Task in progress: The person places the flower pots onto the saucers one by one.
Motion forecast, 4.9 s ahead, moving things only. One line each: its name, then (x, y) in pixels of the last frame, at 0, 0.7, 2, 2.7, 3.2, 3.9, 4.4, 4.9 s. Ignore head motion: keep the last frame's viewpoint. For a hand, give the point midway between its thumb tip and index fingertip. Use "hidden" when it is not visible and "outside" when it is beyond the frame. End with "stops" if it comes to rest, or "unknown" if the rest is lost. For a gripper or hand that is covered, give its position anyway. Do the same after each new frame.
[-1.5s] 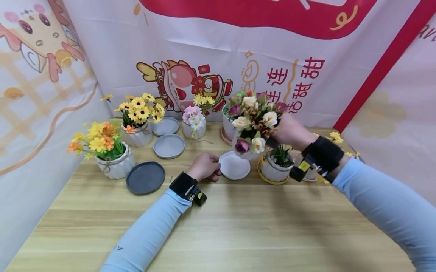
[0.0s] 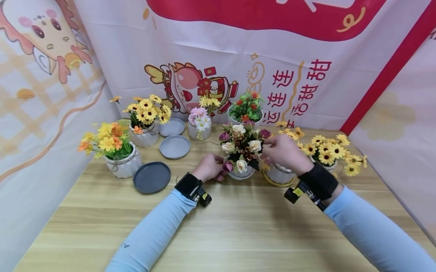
light gray saucer: (175, 147) (175, 147) (193, 146) (205, 163) (201, 164) (196, 161) stops
left hand: (222, 165) (193, 144) (170, 151) (185, 160) stops
right hand: (260, 149) (239, 175) (222, 189) (240, 174) (233, 108) (211, 116) stops

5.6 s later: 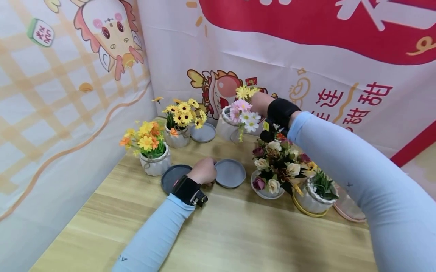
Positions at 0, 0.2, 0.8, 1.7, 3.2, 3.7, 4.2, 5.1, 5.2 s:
white pot of pink, white and yellow flowers: (236, 119) (235, 138) (231, 156) hidden (233, 161) stops
light gray saucer: (202, 132) (202, 132) (202, 132) (202, 132) (202, 132) (202, 132) (212, 129) (242, 121) (244, 130)
left hand: (213, 169) (212, 167) (212, 167) (210, 169) (198, 136) unknown
right hand: (251, 110) (249, 125) (244, 143) unknown

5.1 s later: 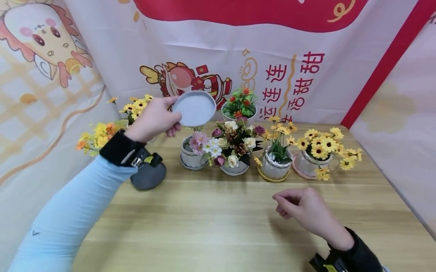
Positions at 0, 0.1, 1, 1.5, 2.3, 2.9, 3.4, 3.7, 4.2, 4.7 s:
light gray saucer: (194, 109) (196, 116) (261, 206) (266, 206) (265, 205) (265, 205) (265, 205) (265, 205) (263, 205) (253, 204)
white pot of yellow and orange flowers: (101, 138) (101, 138) (101, 138) (101, 138) (101, 138) (101, 138) (112, 148) (114, 147) (106, 141) (145, 155)
left hand: (178, 108) (179, 116) (244, 195) (248, 196) (148, 170) (100, 154) (105, 150) (104, 149) (101, 136) (138, 150)

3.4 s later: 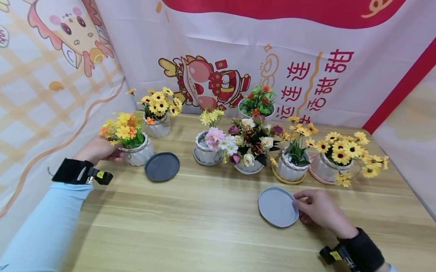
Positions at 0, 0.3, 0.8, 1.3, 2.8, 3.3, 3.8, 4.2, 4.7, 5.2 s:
light gray saucer: (278, 207) (278, 207) (277, 207) (266, 205) (257, 212) (256, 212) stops
white pot of yellow and orange flowers: (131, 140) (132, 140) (128, 134) (166, 152) (261, 191) (259, 191) (256, 186) stops
left hand: (122, 141) (121, 140) (120, 128) (156, 143) (247, 181) (246, 184) (234, 186) (177, 161) (143, 164) (148, 159)
right hand: (289, 201) (289, 201) (286, 201) (277, 199) (271, 201) (270, 195) stops

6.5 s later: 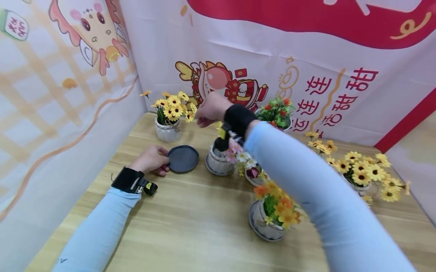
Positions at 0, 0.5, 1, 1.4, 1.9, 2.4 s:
white pot of dark-centered yellow daisies: (170, 117) (170, 117) (170, 117) (174, 109) (177, 126) (182, 138)
right hand: (195, 119) (178, 125) (172, 126) (177, 119) (182, 131) (185, 144)

